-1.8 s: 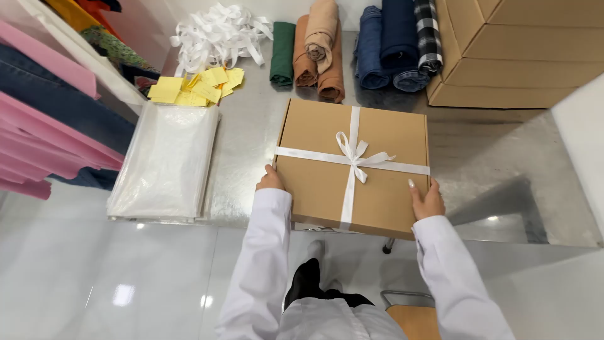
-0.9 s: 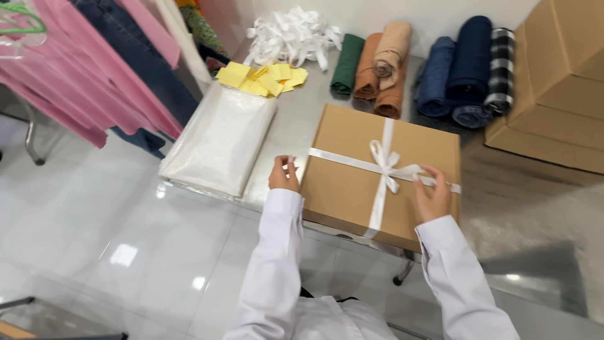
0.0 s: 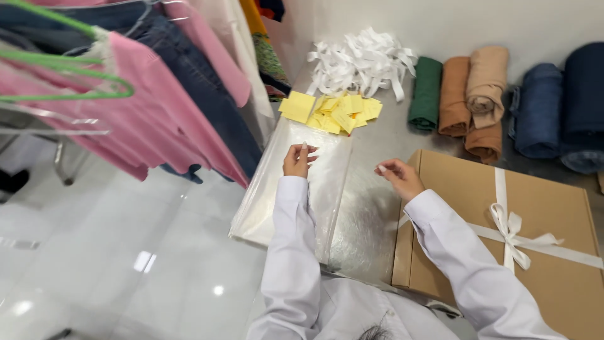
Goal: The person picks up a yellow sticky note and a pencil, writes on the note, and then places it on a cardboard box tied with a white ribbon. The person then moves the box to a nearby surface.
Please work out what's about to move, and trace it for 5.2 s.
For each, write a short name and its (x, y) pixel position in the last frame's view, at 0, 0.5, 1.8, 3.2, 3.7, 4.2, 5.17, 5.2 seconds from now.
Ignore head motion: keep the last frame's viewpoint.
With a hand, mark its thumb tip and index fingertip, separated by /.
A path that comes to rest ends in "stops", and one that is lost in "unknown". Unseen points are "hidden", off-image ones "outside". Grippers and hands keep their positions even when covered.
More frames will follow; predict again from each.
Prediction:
orange-yellow pencil: hidden hidden (367, 111) (404, 134) (375, 133) (409, 127) stops
yellow sticky note with handwriting: hidden (347, 120) (344, 127) (370, 137) (354, 142) (334, 115) hidden hidden
left hand: (305, 145)/(310, 148) (318, 158)/(317, 163) (352, 128)/(347, 138) (368, 144)/(361, 134) (344, 147)/(329, 145) (327, 113)/(320, 110) (359, 118)/(353, 100) (359, 118)/(353, 100)
right hand: (379, 168)/(377, 166) (369, 123)/(370, 123) (356, 123)/(360, 126) (379, 145)/(381, 143) (364, 145)/(365, 147) (399, 125)/(396, 127) stops

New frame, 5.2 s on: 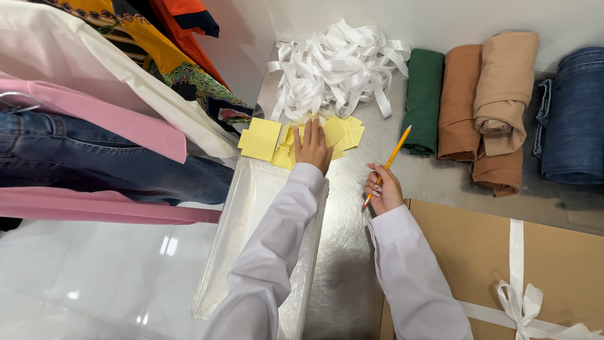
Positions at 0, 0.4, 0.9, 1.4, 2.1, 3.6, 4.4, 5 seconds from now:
orange-yellow pencil: (387, 167) (385, 167) (371, 186) (322, 252) (352, 254) (359, 246) (508, 286) outside
yellow sticky note: hidden (322, 150) (328, 202) (288, 252) (299, 252) (301, 261) (483, 307) outside
left hand: (331, 148)/(321, 128) (324, 145)/(332, 142) (314, 222)/(326, 214) (298, 275)/(259, 238) (311, 275)/(288, 242) (300, 258)/(298, 240) outside outside
right hand: (374, 165)/(369, 165) (372, 165)/(367, 165) (350, 201)/(349, 196) (305, 256)/(308, 260) (318, 283)/(330, 259) (333, 262)/(337, 261) (479, 298)/(477, 290) outside/(588, 331)

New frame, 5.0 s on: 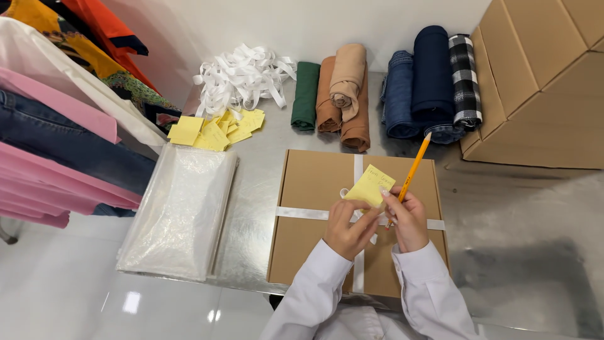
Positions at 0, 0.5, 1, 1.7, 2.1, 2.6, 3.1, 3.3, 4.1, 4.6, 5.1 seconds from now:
orange-yellow pencil: (409, 179) (396, 170) (385, 180) (383, 179) (386, 179) (385, 180) (391, 180) (391, 180) (387, 179) (388, 174) (387, 172)
yellow sticky note: (370, 187) (364, 190) (360, 194) (362, 202) (365, 206) (366, 210) (368, 212) (368, 211) (365, 210) (367, 205) (362, 204)
left hand: (378, 215)/(378, 211) (361, 195)/(357, 181) (366, 198)/(358, 181) (369, 200)/(361, 179) (373, 198)/(365, 178) (367, 200)/(365, 185) (372, 201)/(369, 184) (372, 199)/(371, 183) (368, 197)/(368, 179) (366, 197)/(370, 184) (362, 197)/(362, 188)
right hand: (383, 193)/(386, 191) (378, 189)/(378, 179) (372, 195)/(371, 193) (370, 194)/(366, 192) (371, 193)/(368, 191) (370, 194)/(366, 190) (374, 195)/(370, 192) (373, 195)/(369, 190) (370, 194)/(367, 186) (372, 191)/(368, 188) (372, 187)/(369, 184)

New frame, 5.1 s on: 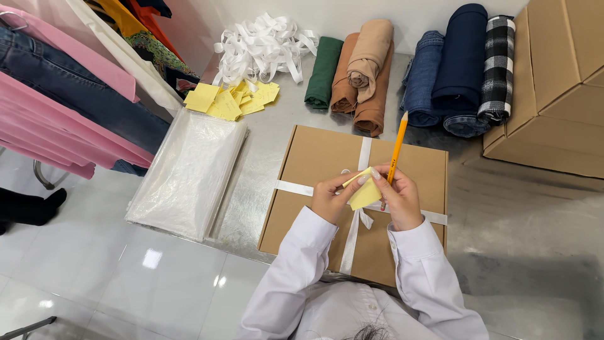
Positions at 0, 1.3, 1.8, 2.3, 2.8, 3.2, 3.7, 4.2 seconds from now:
orange-yellow pencil: (394, 160) (388, 164) (389, 169) (389, 168) (391, 167) (385, 162) stops
left hand: (363, 182)/(365, 173) (357, 178)/(359, 174) (358, 175)/(359, 169) (354, 172)/(356, 167) (354, 172)/(355, 167) (350, 171)/(350, 167) (351, 171)/(351, 167) (350, 174)/(349, 172)
right hand: (376, 173)/(374, 171) (368, 175)/(369, 171) (368, 181)/(372, 176) (365, 183)/(369, 175) (364, 182)/(369, 174) (358, 183)/(364, 174) stops

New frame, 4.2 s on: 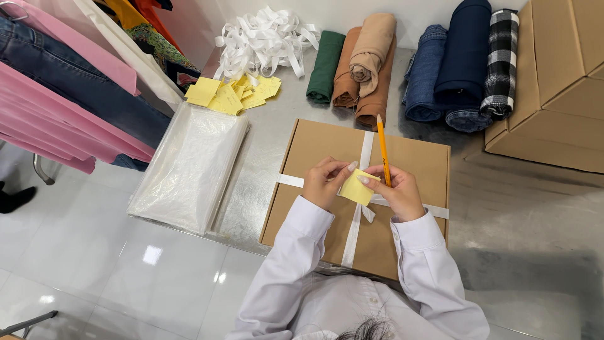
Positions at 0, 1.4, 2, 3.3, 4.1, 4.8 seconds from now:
orange-yellow pencil: (385, 157) (391, 157) (402, 153) (408, 151) (393, 155) (403, 157)
yellow sticky note: (359, 187) (369, 190) (374, 186) (378, 188) (363, 191) (364, 194)
left hand: (353, 168)/(352, 166) (360, 170)/(352, 177) (361, 175)/(352, 188) (359, 182)/(359, 189) (349, 179)/(347, 186) (351, 179)/(351, 186)
right hand: (359, 179)/(365, 169) (372, 173)/(373, 171) (377, 171)/(379, 168) (380, 168)/(383, 167) (371, 172)/(373, 171) (374, 179)/(377, 179)

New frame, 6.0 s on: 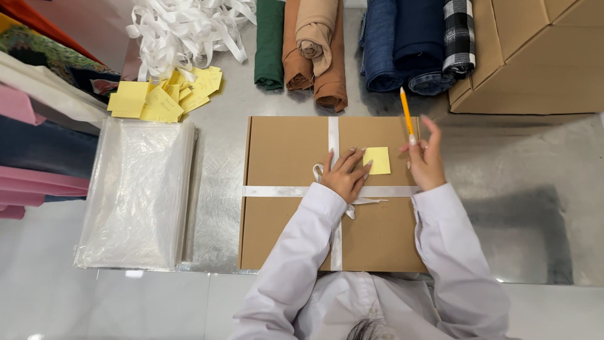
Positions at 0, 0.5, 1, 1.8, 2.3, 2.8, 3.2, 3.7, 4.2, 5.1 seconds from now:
orange-yellow pencil: (409, 121) (411, 142) (421, 139) (418, 148) (429, 142) (432, 135) (422, 150) stops
right hand: (413, 141)/(425, 119) (427, 129)/(408, 131) (400, 128)/(406, 139) (376, 137)/(382, 139) (384, 130)/(389, 140) (397, 121)/(404, 140) (378, 139)/(386, 149) stops

